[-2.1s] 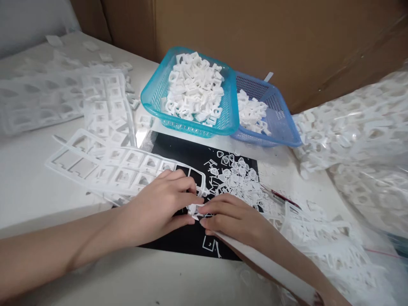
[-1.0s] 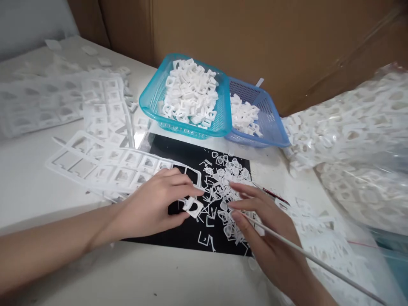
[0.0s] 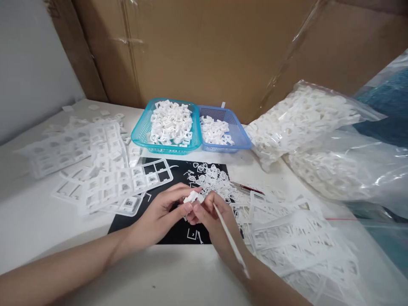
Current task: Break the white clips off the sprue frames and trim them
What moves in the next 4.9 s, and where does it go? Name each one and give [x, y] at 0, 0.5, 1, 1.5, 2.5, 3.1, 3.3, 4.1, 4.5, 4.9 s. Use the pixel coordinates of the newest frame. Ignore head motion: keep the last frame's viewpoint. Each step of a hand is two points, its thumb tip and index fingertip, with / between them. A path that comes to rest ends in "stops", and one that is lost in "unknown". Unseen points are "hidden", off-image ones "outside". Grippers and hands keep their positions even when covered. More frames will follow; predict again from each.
white-handled craft knife: [229, 238] [246, 237] [240, 243] [227, 248] [217, 251] [234, 239] [234, 240] [214, 253] [216, 254] [239, 242]
small white plastic clip: [193, 198] [195, 211] [195, 213] [193, 213] [195, 210] [193, 208] [194, 209] [192, 207] [194, 206] [192, 203]
left hand: [194, 207]/[204, 198] [194, 201]/[197, 201] [197, 212]/[203, 205] [194, 212]/[204, 204] [199, 208]/[202, 203] [196, 205]/[200, 201] [196, 205]/[199, 200] [196, 209]/[200, 203] [197, 204]/[198, 200] [196, 205]/[189, 201]
right hand: [198, 201]/[209, 213] [210, 213]/[199, 204] [203, 218]/[195, 213] [199, 218]/[193, 213] [205, 216]/[196, 205] [204, 214]/[193, 207] [204, 215]/[193, 208] [196, 217]/[190, 210] [206, 216]/[196, 204] [215, 206]/[204, 196]

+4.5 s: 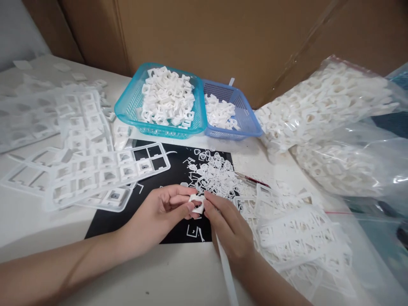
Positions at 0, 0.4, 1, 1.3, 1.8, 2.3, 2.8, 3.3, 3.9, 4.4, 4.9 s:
white-handled craft knife: [226, 265] [257, 254] [257, 224] [267, 251] [243, 233] [271, 240] [258, 248] [229, 259] [242, 257] [286, 238] [274, 244]
small white plastic clip: [197, 203] [194, 200] [186, 201] [186, 204] [187, 210] [185, 205] [185, 207] [184, 210] [185, 208] [187, 207] [186, 215]
left hand: [201, 202]/[201, 196] [200, 202]/[190, 196] [197, 203]/[180, 203] [195, 206]/[182, 204] [193, 207]/[186, 207] [192, 205]/[185, 204] [190, 207]/[188, 207] [190, 214]/[189, 215] [191, 209]/[187, 211] [195, 209]/[190, 209] [197, 219]/[195, 210]
right hand: [210, 214]/[200, 202] [222, 204]/[212, 193] [210, 208]/[201, 206] [210, 212]/[197, 208] [215, 202]/[204, 196] [215, 201]/[206, 194] [205, 213]/[194, 206] [203, 220]/[192, 214] [214, 205]/[203, 197] [221, 210]/[213, 208] [211, 223]/[203, 222]

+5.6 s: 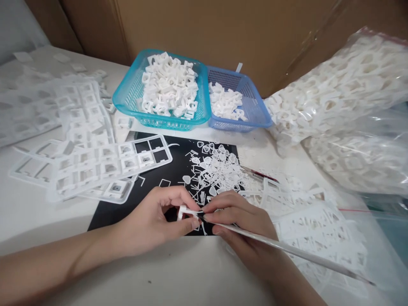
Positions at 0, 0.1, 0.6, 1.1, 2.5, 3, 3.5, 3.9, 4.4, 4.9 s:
white-handled craft knife: [286, 247] [284, 249] [255, 268] [235, 285] [275, 256] [293, 250] [242, 264] [262, 264] [252, 269] [277, 267]
small white plastic clip: [188, 212] [188, 212] [186, 211] [187, 209] [188, 168] [190, 172] [206, 207] [207, 216] [210, 216] [216, 221]
left hand: [199, 220]/[196, 218] [199, 220]/[195, 217] [197, 220]/[197, 216] [200, 218]/[197, 213] [189, 194]/[188, 195] [186, 177]/[189, 167] [198, 211]/[204, 212] [199, 210]/[205, 203] [205, 219]/[202, 219] [196, 217]/[210, 222]
right hand: [214, 224]/[207, 224] [214, 225]/[205, 223] [206, 228]/[198, 224] [206, 222]/[192, 224] [221, 213]/[215, 201] [230, 200]/[225, 191] [217, 215]/[231, 217] [213, 213]/[238, 217] [215, 217]/[240, 234] [221, 211]/[250, 223]

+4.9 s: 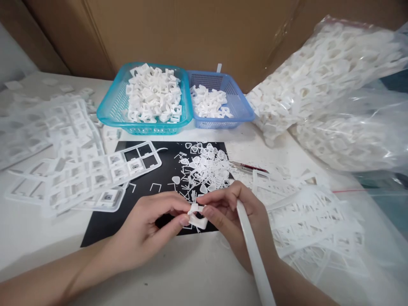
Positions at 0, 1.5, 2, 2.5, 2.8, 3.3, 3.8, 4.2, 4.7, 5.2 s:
white-handled craft knife: [254, 251] [275, 227] [253, 241] [241, 246] [237, 249] [209, 255] [213, 259] [250, 245] [224, 251] [207, 255]
small white plastic clip: [198, 216] [189, 207] [186, 206] [184, 208] [182, 208] [183, 205] stops
left hand: [183, 215]/[195, 218] [189, 211]/[197, 200] [187, 211]/[196, 198] [188, 214]/[198, 199] [186, 214]/[198, 197] [184, 211]/[196, 195] [185, 210]/[194, 193] [185, 208]/[193, 194] stops
right hand: [203, 206]/[231, 214] [223, 203]/[205, 191] [195, 223]/[190, 215] [194, 213]/[186, 218] [193, 213]/[185, 217] [193, 214]/[183, 214] [194, 211]/[182, 210] [193, 209]/[185, 214] [191, 211]/[181, 212] [194, 210]/[182, 210]

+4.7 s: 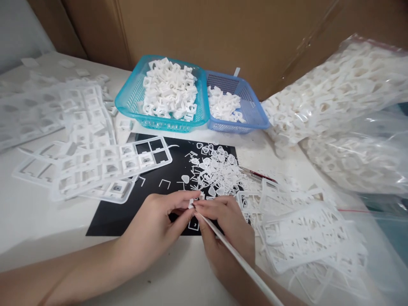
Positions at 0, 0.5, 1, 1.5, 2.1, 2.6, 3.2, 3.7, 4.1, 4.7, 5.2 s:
white-handled craft knife: [239, 258] [217, 259] [288, 243] [270, 234] [239, 213] [202, 206] [200, 217] [199, 220] [252, 221] [245, 257] [241, 262]
small white plastic clip: [193, 203] [193, 203] [186, 134] hidden hidden hidden hidden hidden hidden hidden hidden
white plastic sprue frame: [113, 167] [113, 167] [113, 167] [114, 157] [133, 175] [130, 177] [131, 176] [125, 176] stops
small white plastic clip: [147, 159] [147, 159] hidden hidden [159, 186] [156, 189] [150, 196] [137, 164] [193, 183] [186, 193] [191, 202]
left hand: [194, 209]/[205, 195] [195, 206]/[205, 194] [186, 142]/[186, 125] [163, 156]/[162, 148] [159, 187]/[166, 181] [153, 186]/[166, 186] [146, 190]/[156, 196] [141, 158]/[144, 149] [192, 194]/[193, 176] [182, 200]/[193, 181] [184, 206]/[194, 190]
right hand: [203, 212]/[195, 213] [204, 211]/[192, 210] [228, 198]/[225, 197] [221, 205]/[219, 212] [200, 200]/[202, 204] [177, 192]/[175, 199] [179, 196]/[174, 205] [180, 197]/[174, 205] [218, 192]/[210, 191] [202, 206]/[190, 205] [200, 203]/[190, 189]

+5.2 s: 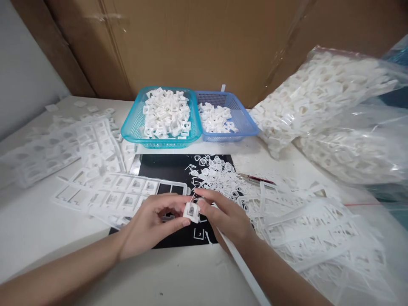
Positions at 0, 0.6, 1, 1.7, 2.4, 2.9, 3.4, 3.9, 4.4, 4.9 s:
white-handled craft knife: [241, 263] [273, 217] [245, 248] [218, 259] [254, 218] [229, 252] [228, 249] [231, 245] [217, 259] [215, 268]
small white plastic clip: [192, 212] [187, 199] [188, 202] [187, 202] [186, 200] [183, 200] [183, 207] [182, 209] stops
left hand: [187, 216]/[194, 200] [186, 208]/[188, 192] [185, 209]/[189, 196] [187, 209]/[189, 199] [187, 208]/[184, 195] [185, 208]/[179, 201] [177, 198]/[176, 199] [178, 201]/[175, 205] [177, 204]/[174, 209] [177, 209]/[175, 216]
right hand: [200, 212]/[190, 200] [220, 191]/[214, 194] [200, 215]/[191, 216] [193, 215]/[186, 215] [226, 186]/[219, 183] [197, 212]/[188, 215] [191, 212]/[184, 213] [191, 212]/[183, 213] [193, 212]/[180, 208] [192, 213]/[181, 206]

